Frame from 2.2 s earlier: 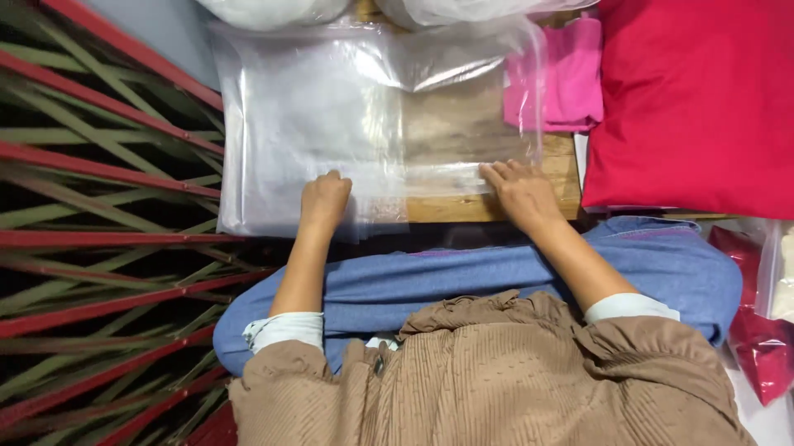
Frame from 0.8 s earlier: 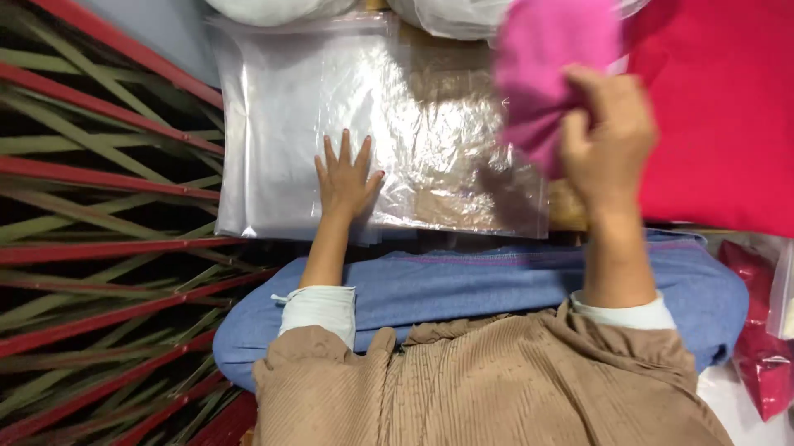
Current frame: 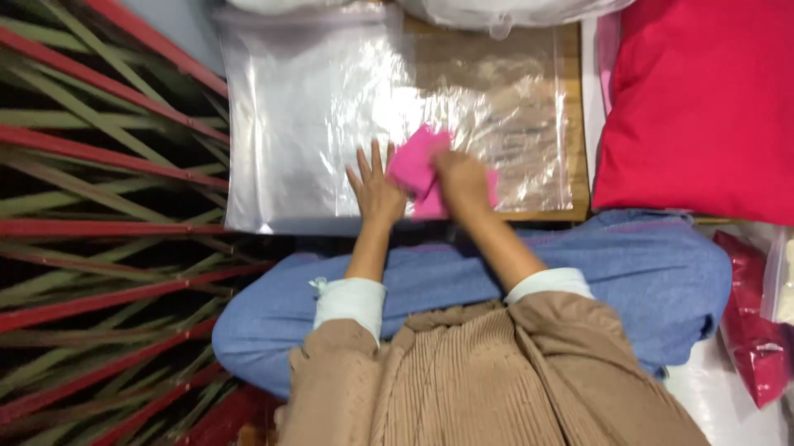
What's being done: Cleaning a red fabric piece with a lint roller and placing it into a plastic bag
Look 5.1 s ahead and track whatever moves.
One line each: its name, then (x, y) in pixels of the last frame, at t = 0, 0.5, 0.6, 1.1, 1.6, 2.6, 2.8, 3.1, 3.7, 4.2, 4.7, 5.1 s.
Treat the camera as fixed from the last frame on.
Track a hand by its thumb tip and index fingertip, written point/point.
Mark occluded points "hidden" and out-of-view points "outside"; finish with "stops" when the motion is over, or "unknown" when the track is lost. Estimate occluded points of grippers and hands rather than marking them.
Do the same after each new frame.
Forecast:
pink cloth: (432, 173) (445, 169) (482, 152) (532, 94) (561, 68) (520, 147) (465, 143) (545, 120) (466, 65) (458, 97) (436, 163) (487, 153)
left hand: (404, 173)/(388, 144) (416, 167)/(399, 139) (402, 171)/(382, 144) (395, 124)/(375, 98) (441, 84)/(426, 51) (370, 183)/(348, 159) (405, 180)/(386, 156) (376, 164)/(349, 142) (405, 79)/(389, 50) (417, 116)/(398, 87) (425, 176)/(406, 148) (414, 177)/(392, 152)
right hand: (442, 160)/(437, 160) (452, 153)/(447, 145) (486, 129)/(490, 149) (521, 82)/(523, 66) (570, 52)/(565, 36) (515, 156)/(512, 152) (466, 152)/(458, 141) (534, 124)/(554, 124) (478, 70)/(472, 68) (470, 90)/(459, 99) (459, 167)/(451, 172) (498, 176)/(491, 157)

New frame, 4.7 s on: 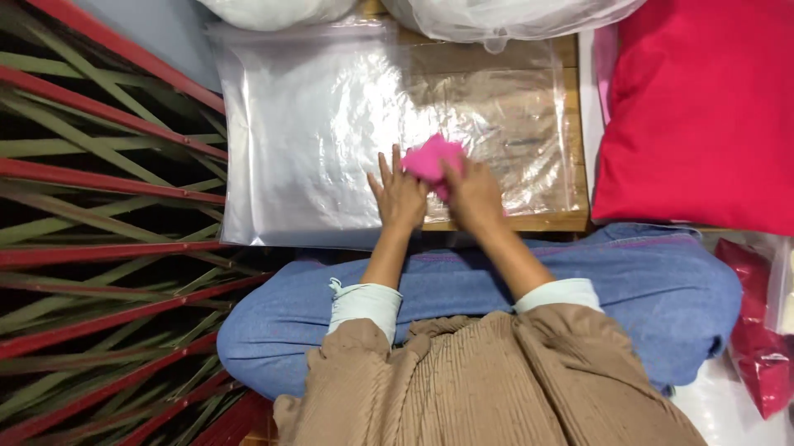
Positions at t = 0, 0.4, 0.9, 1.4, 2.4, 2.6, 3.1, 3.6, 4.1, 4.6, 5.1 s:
pink cloth: (437, 164) (490, 153) (441, 146) (429, 110) (508, 75) (428, 86) (390, 67) (380, 128) (405, 184) (449, 185) (543, 136)
left hand: (426, 177)/(407, 149) (415, 178)/(393, 153) (409, 166)/(389, 142) (410, 121)/(391, 96) (467, 128)/(460, 125) (365, 112)/(336, 90) (368, 81)/(351, 54) (373, 132)/(354, 111) (381, 186)/(366, 164) (376, 185)/(355, 159) (387, 152)/(363, 126)
right hand: (461, 168)/(452, 173) (500, 176)/(492, 157) (461, 176)/(456, 157) (442, 98)/(454, 108) (527, 78)/(522, 48) (448, 93)/(438, 72) (415, 66)/(417, 69) (396, 127)/(393, 111) (425, 186)/(424, 169) (464, 186)/(464, 169) (545, 139)/(555, 132)

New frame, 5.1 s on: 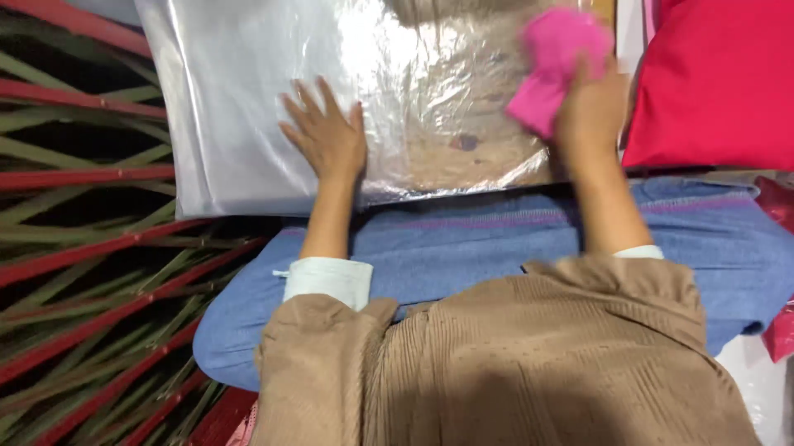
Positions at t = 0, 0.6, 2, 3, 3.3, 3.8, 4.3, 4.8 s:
clear plastic zip bag: (447, 89) (447, 89) (447, 89) (435, 104) (380, 64) (387, 75) (426, 65) (426, 65)
pink cloth: (556, 68) outside (602, 38) (690, 34) (690, 34) (605, 18) outside outside
red fabric cushion: (720, 84) (720, 84) (720, 84) (720, 84) (720, 84) (720, 84) (720, 84) outside
left hand: (368, 99)/(336, 67) (424, 26)/outside (508, 122)/(483, 83) (401, 162)/(409, 133) (395, 143)/(398, 110) (468, 158)/(449, 114) (727, 61)/outside (746, 73)/(770, 13)
right hand: (558, 73)/(571, 62) outside (616, 64)/(621, 22) (545, 78)/(550, 70) (505, 48)/(508, 54) (568, 64)/(566, 34) (752, 34)/outside outside

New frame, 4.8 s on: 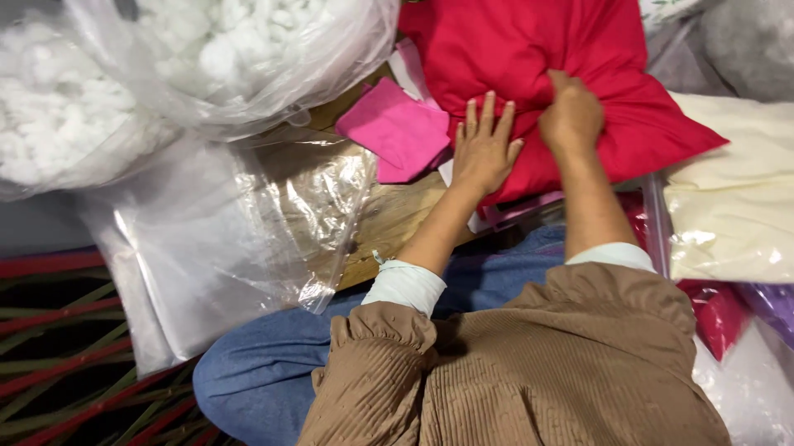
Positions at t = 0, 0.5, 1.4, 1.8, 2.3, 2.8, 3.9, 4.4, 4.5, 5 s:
clear plastic zip bag: (273, 221) (273, 221) (279, 239) (275, 241) (237, 272) (245, 278) (239, 268) (248, 258) (244, 261) (243, 264)
red fabric cushion: (546, 87) (542, 104) (502, 112) (473, 143) (442, 194) (441, 199) (401, 230) (420, 199) (410, 203) (401, 222)
left hand: (519, 141)/(507, 102) (429, 107)/(403, 72) (344, 229)/(322, 203) (325, 233)/(330, 216) (281, 233)/(296, 220) (329, 254)/(334, 224) (307, 258)/(306, 239) (316, 270)/(307, 221) (319, 272)/(302, 220) (323, 262)/(314, 220)
right hand: (559, 104)/(554, 71) (606, 79)/(664, 12) (491, 141)/(442, 89) (416, 181)/(383, 160) (356, 264)/(351, 258) (356, 185)/(363, 128) (344, 236)/(325, 189) (368, 241)/(354, 227) (358, 225)/(345, 212) (350, 205)/(343, 164)

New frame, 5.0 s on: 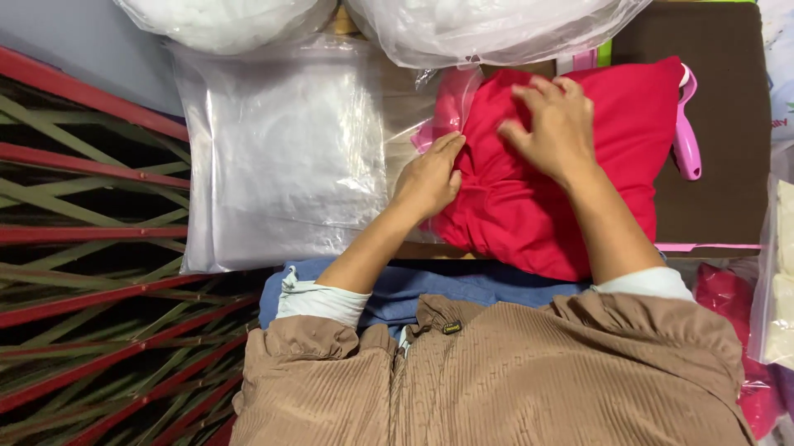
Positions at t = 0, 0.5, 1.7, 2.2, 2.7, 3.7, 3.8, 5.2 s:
clear plastic zip bag: (385, 149) (398, 148) (405, 129) (404, 148) (392, 135) (388, 129) (388, 129) (377, 145)
red fabric cushion: (552, 167) (548, 173) (530, 161) (518, 184) (510, 175) (505, 153) (505, 148) (499, 158)
left hand: (452, 179)/(461, 138) (466, 187)/(499, 132) (463, 188)/(480, 156) (461, 227)/(458, 213) (477, 156)/(485, 115) (425, 174)/(413, 162) (419, 185)/(407, 178) (462, 147)/(449, 133)
right hand: (504, 136)/(515, 96) (504, 142)/(502, 137) (473, 178)/(471, 166) (547, 131)/(551, 120) (530, 144)/(525, 145) (485, 193)/(489, 147) (469, 241)/(456, 184) (520, 111)/(517, 97)

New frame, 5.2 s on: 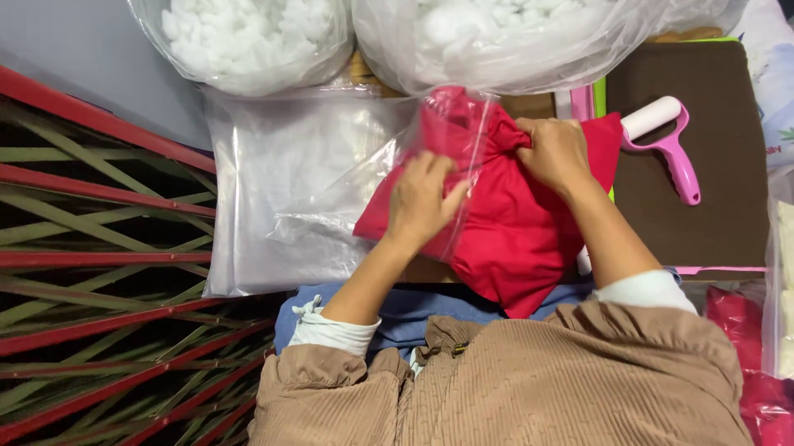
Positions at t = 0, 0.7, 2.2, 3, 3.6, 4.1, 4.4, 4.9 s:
clear plastic zip bag: (385, 186) (375, 208) (418, 157) (234, 168) (375, 148) (365, 162) (367, 164) (377, 164)
red fabric cushion: (502, 198) (507, 223) (519, 169) (494, 164) (494, 191) (482, 172) (486, 182) (487, 165)
left hand: (467, 190)/(454, 176) (459, 156)/(464, 151) (474, 206)/(476, 169) (422, 105)/(405, 105) (436, 202)/(423, 198) (417, 198)/(417, 194) (427, 215)/(423, 213) (441, 208)/(434, 208)
right hand: (522, 153)/(519, 139) (514, 180)/(495, 180) (566, 168)/(546, 148) (603, 207)/(611, 167) (496, 209)/(498, 185) (513, 188)/(488, 160) (497, 241)/(478, 218) (490, 186)/(474, 167)

